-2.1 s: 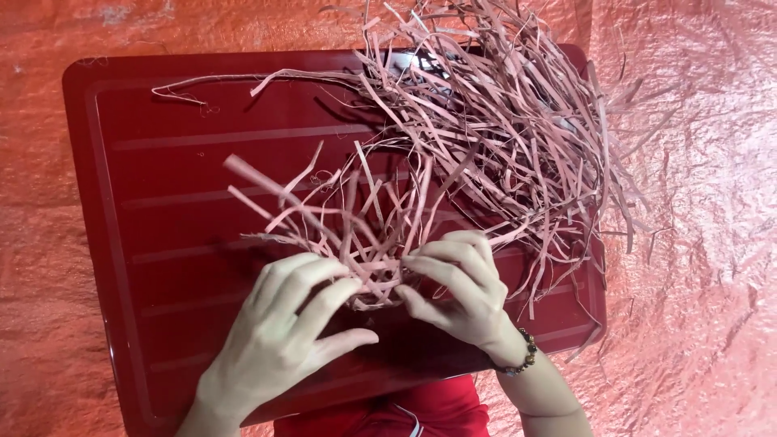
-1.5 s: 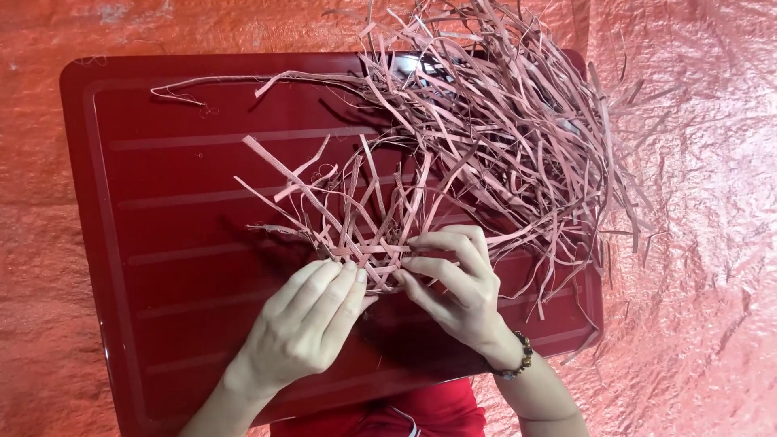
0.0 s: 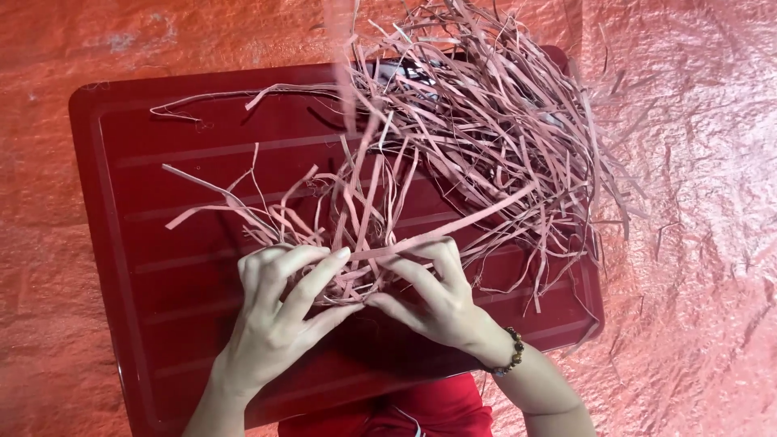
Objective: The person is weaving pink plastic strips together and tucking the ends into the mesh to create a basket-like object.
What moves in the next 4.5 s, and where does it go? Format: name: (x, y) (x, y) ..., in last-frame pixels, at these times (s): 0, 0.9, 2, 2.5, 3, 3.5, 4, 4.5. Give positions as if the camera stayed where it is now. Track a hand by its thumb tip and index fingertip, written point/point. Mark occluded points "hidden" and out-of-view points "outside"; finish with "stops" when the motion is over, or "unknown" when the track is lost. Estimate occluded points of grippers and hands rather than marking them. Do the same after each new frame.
pink woven strip basket: (347, 255) (346, 248) (354, 262) (352, 262) (349, 260) (346, 272) (345, 274) (344, 279)
left hand: (360, 303)/(339, 255) (356, 294)/(350, 252) (383, 319)/(371, 276) (359, 292)/(363, 294) (358, 283)/(371, 277) (362, 295)/(355, 289) (349, 292)/(344, 282) (343, 294)/(342, 286)
right hand: (370, 298)/(388, 261) (369, 300)/(374, 256) (395, 281)/(400, 269) (397, 280)/(393, 292) (388, 281)/(386, 258) (385, 278)/(401, 255) (360, 327)/(388, 287) (381, 293)/(377, 292)

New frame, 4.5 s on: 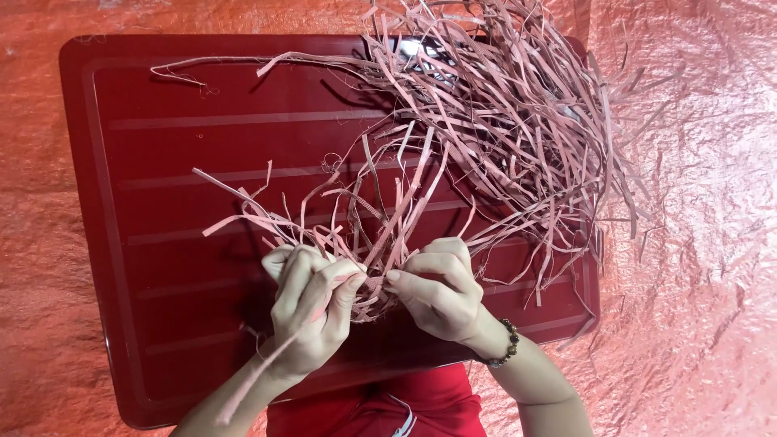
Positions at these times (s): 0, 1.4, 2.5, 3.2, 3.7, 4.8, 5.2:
pink woven strip basket: (361, 261) (362, 250) (368, 247) (372, 239) (379, 245) (370, 242) (369, 244)
left hand: (360, 276)/(358, 269) (362, 265)/(396, 261) (373, 302)/(362, 250) (383, 281)/(387, 277) (392, 297)/(370, 259) (382, 286)/(362, 264) (382, 290)/(365, 257)
right hand: (398, 277)/(395, 276) (389, 268)/(391, 262) (392, 270)/(403, 254) (395, 271)/(400, 267) (407, 295)/(436, 236) (385, 296)/(396, 259) (387, 291)/(421, 242)

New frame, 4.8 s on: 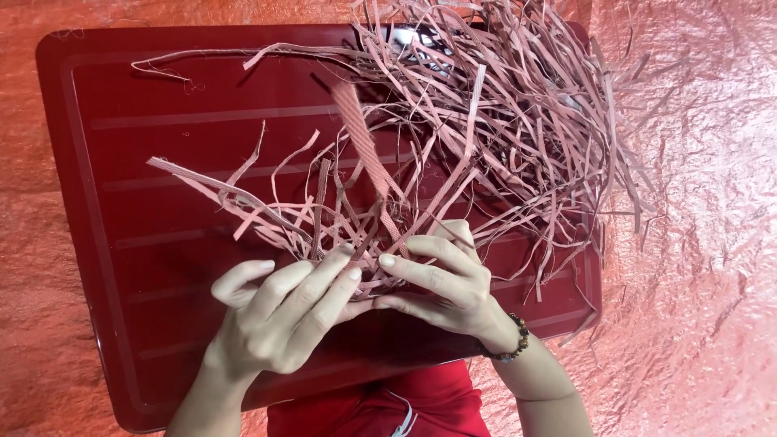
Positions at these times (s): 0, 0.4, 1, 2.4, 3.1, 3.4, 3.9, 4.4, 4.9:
pink woven strip basket: (361, 246) (360, 247) (355, 244) (344, 277) (353, 248) (344, 239) (349, 230) (346, 234) (343, 251)
left hand: (373, 292)/(352, 271) (375, 294)/(354, 263) (381, 293)/(355, 268) (344, 336)/(285, 260) (333, 302)/(293, 220) (379, 323)/(367, 305) (345, 279)/(366, 281) (340, 273)/(370, 280) (387, 349)/(355, 336)
right hand: (378, 301)/(388, 263) (381, 294)/(414, 244) (373, 282)/(380, 239) (376, 317)/(423, 287) (379, 294)/(416, 242) (380, 293)/(402, 252) (376, 287)/(394, 269) (384, 299)/(392, 267) (396, 286)/(399, 277)

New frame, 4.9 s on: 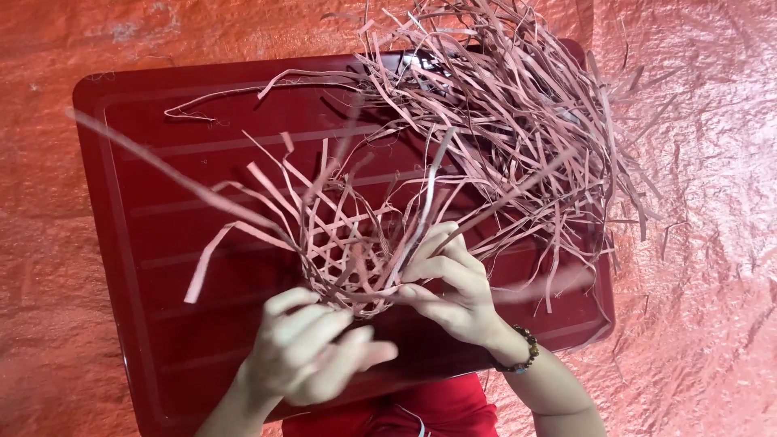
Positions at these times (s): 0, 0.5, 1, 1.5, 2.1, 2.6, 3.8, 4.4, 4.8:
left hand: (395, 351)/(363, 337) (347, 303)/(337, 280) (347, 323)/(341, 284) (350, 297)/(338, 285) (361, 318)/(335, 281) (347, 301)/(336, 303) (400, 299)/(349, 296) (368, 302)/(344, 297) (377, 290)/(351, 288)
right hand: (402, 291)/(405, 282) (392, 295)/(391, 286) (384, 298)/(387, 294) (388, 291)/(391, 286) (385, 297)/(389, 289) (383, 296)/(386, 291) (406, 275)/(408, 275) (395, 275)/(399, 275) (404, 274)/(403, 270)

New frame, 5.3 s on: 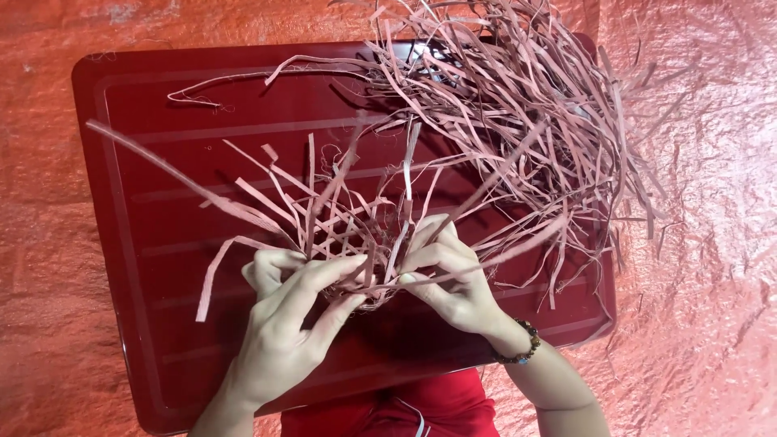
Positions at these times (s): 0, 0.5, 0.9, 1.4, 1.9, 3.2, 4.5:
pink woven strip basket: (357, 246) (350, 248) (362, 253) (360, 252) (359, 252) (371, 272) (366, 271)
left hand: (363, 299)/(357, 261) (366, 295)/(343, 268) (393, 300)/(365, 299) (377, 296)/(363, 285) (391, 302)/(386, 291) (388, 295)/(375, 272) (383, 292)/(384, 285)
right hand: (405, 281)/(404, 276) (409, 289)/(424, 270) (390, 307)/(403, 283) (394, 293)/(387, 285) (385, 305)/(395, 275) (393, 286)/(411, 259) (391, 292)/(390, 278)

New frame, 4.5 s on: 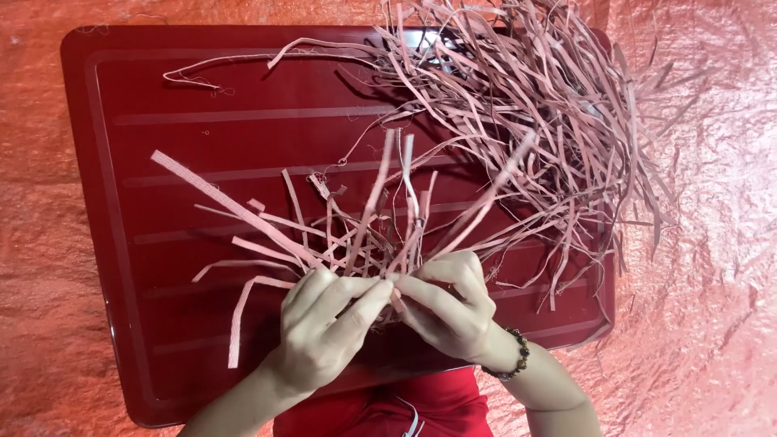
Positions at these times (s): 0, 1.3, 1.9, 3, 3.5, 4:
pink woven strip basket: (370, 267) (370, 263) (368, 260) (382, 244) (380, 243) (379, 268)
left hand: (388, 290)/(390, 283) (398, 295)/(408, 282) (364, 280)/(384, 275) (414, 290)/(388, 261) (411, 292)/(390, 257) (385, 329)/(339, 278)
right hand: (395, 290)/(394, 275) (401, 291)/(402, 280) (401, 287)/(398, 279) (441, 244)/(438, 245) (435, 250)/(430, 235) (450, 287)/(463, 266)

